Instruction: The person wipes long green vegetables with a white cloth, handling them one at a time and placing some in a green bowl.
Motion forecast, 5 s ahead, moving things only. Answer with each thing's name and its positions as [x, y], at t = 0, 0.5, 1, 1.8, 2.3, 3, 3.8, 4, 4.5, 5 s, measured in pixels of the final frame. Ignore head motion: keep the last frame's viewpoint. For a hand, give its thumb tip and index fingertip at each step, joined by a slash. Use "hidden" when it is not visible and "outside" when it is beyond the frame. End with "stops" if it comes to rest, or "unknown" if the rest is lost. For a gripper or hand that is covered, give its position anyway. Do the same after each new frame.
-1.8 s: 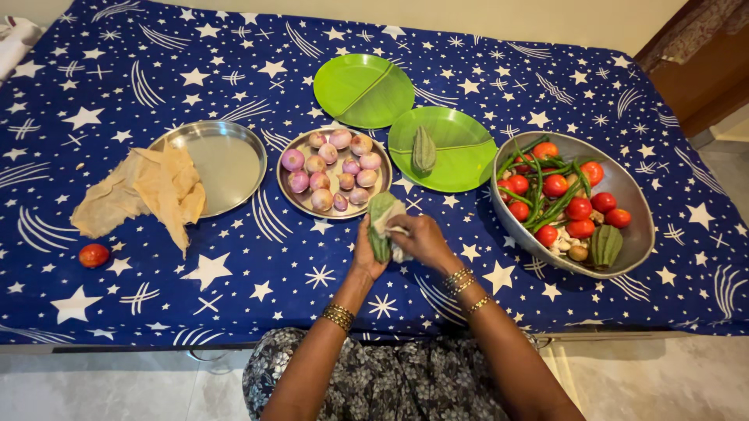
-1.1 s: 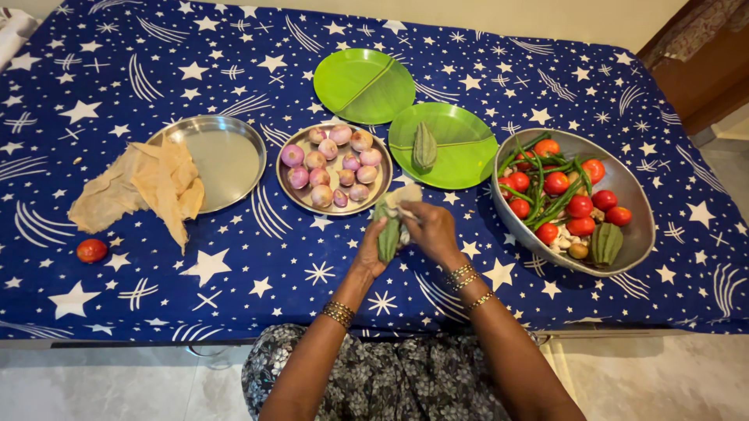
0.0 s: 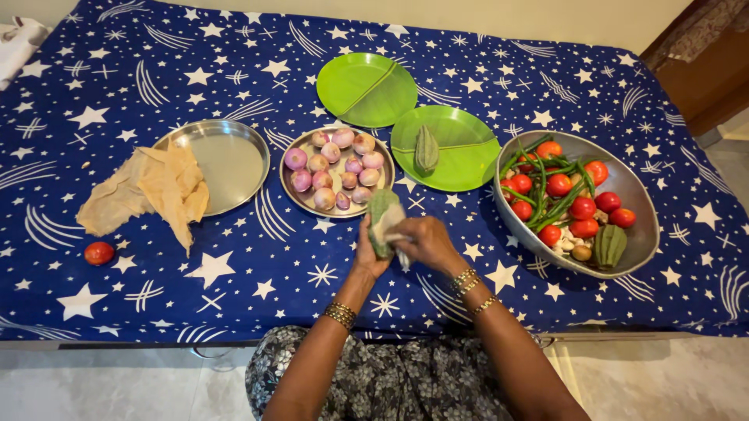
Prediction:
green ridge gourd: [380, 223] [379, 218] [396, 227] [392, 228] [382, 228] [383, 224] [383, 225] [391, 228] [382, 225] [385, 224]
small white cloth: [392, 228] [385, 239] [435, 194] [412, 200] [396, 217] [397, 231] [407, 216] [414, 207] [425, 221] [431, 206]
left hand: [365, 216]/[388, 212] [362, 217]/[386, 212] [383, 216]/[402, 214] [379, 214]/[399, 212] [368, 211]/[390, 206] [367, 213]/[390, 210] [368, 211]/[394, 214] [376, 214]/[402, 216] [366, 210]/[394, 211] [368, 213]/[395, 211]
right hand: [395, 244]/[393, 234] [392, 250]/[387, 243] [435, 194]/[433, 190] [411, 212]/[411, 200] [398, 232]/[394, 224] [404, 238]/[397, 231] [406, 221]/[405, 211] [413, 210]/[411, 198] [427, 209]/[418, 207] [441, 197]/[417, 192]

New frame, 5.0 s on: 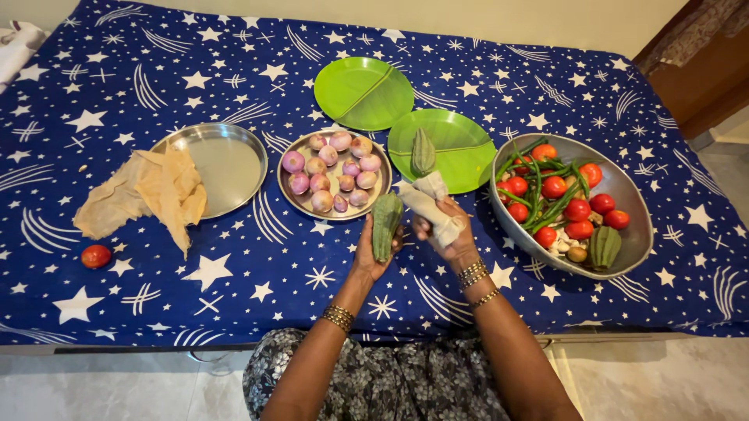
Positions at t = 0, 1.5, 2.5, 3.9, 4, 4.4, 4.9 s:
small white cloth: [431, 207] [366, 252] [367, 260] [396, 222] [392, 238] [429, 199] [410, 206]
right hand: [441, 198]/[417, 194] [375, 256]/[370, 245] [362, 292]/[362, 242] [402, 233]/[391, 215] [397, 244]/[383, 230] [428, 201]/[425, 183] [421, 216]/[409, 198]

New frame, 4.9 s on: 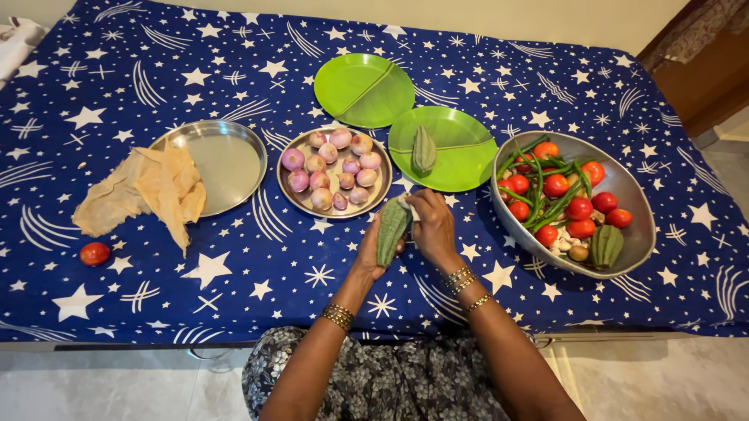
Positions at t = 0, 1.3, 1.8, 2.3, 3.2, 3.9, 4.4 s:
small white cloth: [408, 207] [398, 213] [391, 263] [397, 213] [416, 207] [374, 213] [380, 222]
left hand: [376, 214]/[397, 210] [383, 218]/[396, 205] [367, 213]/[396, 212] [381, 219]/[395, 217] [387, 224]/[385, 202] [366, 215]/[385, 209] [372, 220]/[387, 215]
right hand: [419, 217]/[407, 199] [412, 227]/[400, 210] [388, 263]/[380, 260] [405, 219]/[397, 204] [412, 207]/[415, 199] [391, 232]/[381, 208] [378, 254]/[385, 208]

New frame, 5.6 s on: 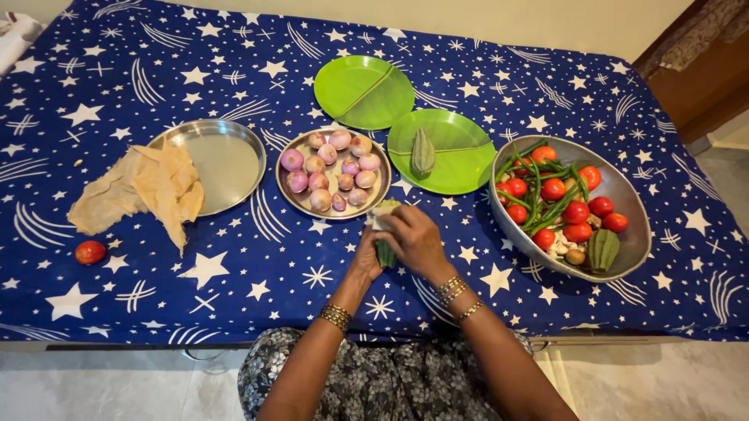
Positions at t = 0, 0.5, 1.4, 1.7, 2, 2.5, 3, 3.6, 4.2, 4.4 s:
green ridge gourd: [385, 243] [389, 247] [393, 241] [389, 239] [382, 223] [394, 233] [380, 224] [397, 237] [381, 226] [383, 235]
small white cloth: [380, 216] [390, 218] [399, 207] [388, 211] [376, 244] [423, 199] [383, 251] [400, 203] [363, 298] [393, 223]
left hand: [383, 226]/[390, 214] [391, 236]/[394, 211] [383, 225]/[392, 207] [372, 216]/[394, 214] [365, 215]/[385, 207] [384, 224]/[380, 199] [362, 217]/[388, 215] [388, 226]/[392, 208] [363, 209]/[393, 202] [376, 219]/[377, 194]
right hand: [381, 236]/[383, 217] [400, 218]/[400, 206] [412, 213]/[408, 196] [404, 221]/[396, 206] [396, 254]/[384, 247] [429, 209]/[426, 195] [396, 257]/[385, 255] [415, 216]/[409, 202] [377, 297]/[369, 294] [403, 231]/[399, 223]

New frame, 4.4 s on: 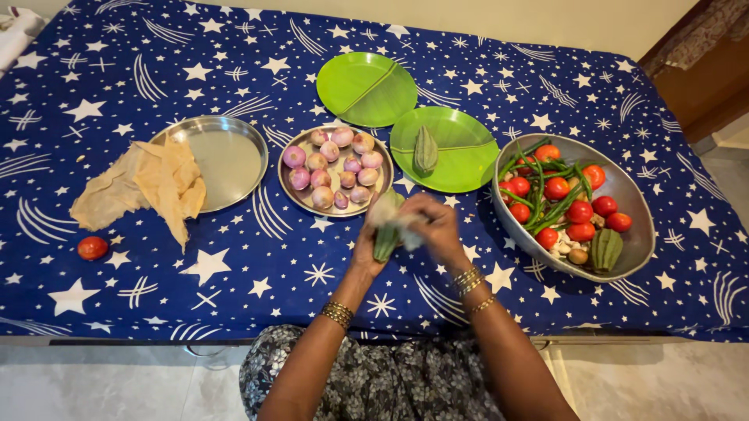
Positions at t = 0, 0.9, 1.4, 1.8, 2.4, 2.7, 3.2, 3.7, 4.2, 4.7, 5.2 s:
small white cloth: [394, 220] [361, 272] [408, 196] [386, 221] [366, 273] [393, 222] [383, 212] [374, 239] [368, 270] [433, 197] [387, 209]
left hand: [377, 216]/[378, 191] [372, 214]/[377, 193] [390, 219]/[400, 207] [376, 217]/[388, 211] [368, 211]/[394, 211] [379, 214]/[394, 206] [379, 218]/[386, 212] [376, 219]/[379, 197] [378, 213]/[385, 196] [379, 216]/[394, 211] [376, 214]/[397, 222]
right hand: [405, 228]/[401, 220] [381, 271]/[377, 266] [420, 210]/[416, 203] [402, 230]/[398, 228] [383, 279]/[377, 272] [405, 223]/[403, 214] [400, 226]/[389, 221] [389, 248]/[382, 244] [383, 274]/[376, 267] [440, 200]/[445, 190] [403, 220]/[396, 211]

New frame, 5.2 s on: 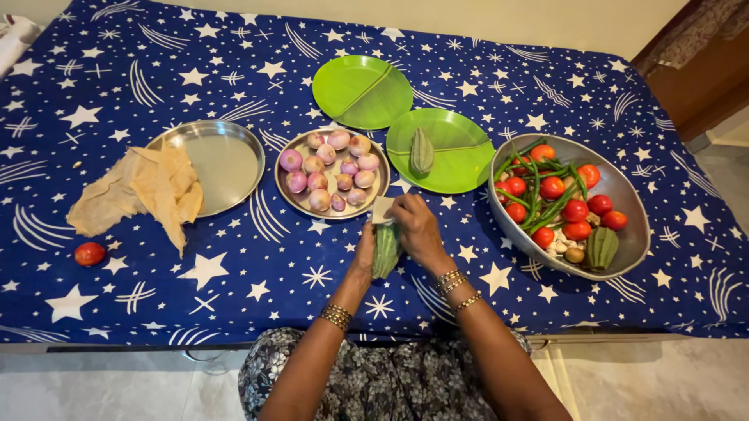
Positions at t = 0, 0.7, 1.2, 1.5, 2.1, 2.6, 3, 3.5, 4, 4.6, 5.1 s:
green ridge gourd: [384, 244] [380, 246] [387, 226] [392, 243] [382, 225] [388, 220] [388, 249] [380, 226] [396, 232] [383, 241] [392, 235]
small white cloth: [383, 210] [370, 230] [362, 272] [404, 213] [367, 252] [365, 254] [383, 210] [363, 250] [429, 194] [381, 221] [409, 196]
left hand: [372, 216]/[394, 224] [369, 224]/[380, 220] [373, 214]/[393, 208] [383, 220]/[393, 206] [358, 215]/[389, 211] [378, 227]/[395, 211] [374, 220]/[391, 214] [359, 215]/[385, 212] [377, 223]/[387, 204] [374, 217]/[388, 209] [380, 216]/[389, 201]
right hand: [399, 222]/[392, 213] [390, 239]/[379, 233] [377, 277]/[371, 274] [413, 219]/[412, 213] [382, 264]/[375, 258] [372, 263]/[368, 257] [403, 218]/[393, 209] [374, 252]/[368, 251] [433, 190]/[433, 182] [406, 219]/[394, 211] [429, 204]/[418, 193]

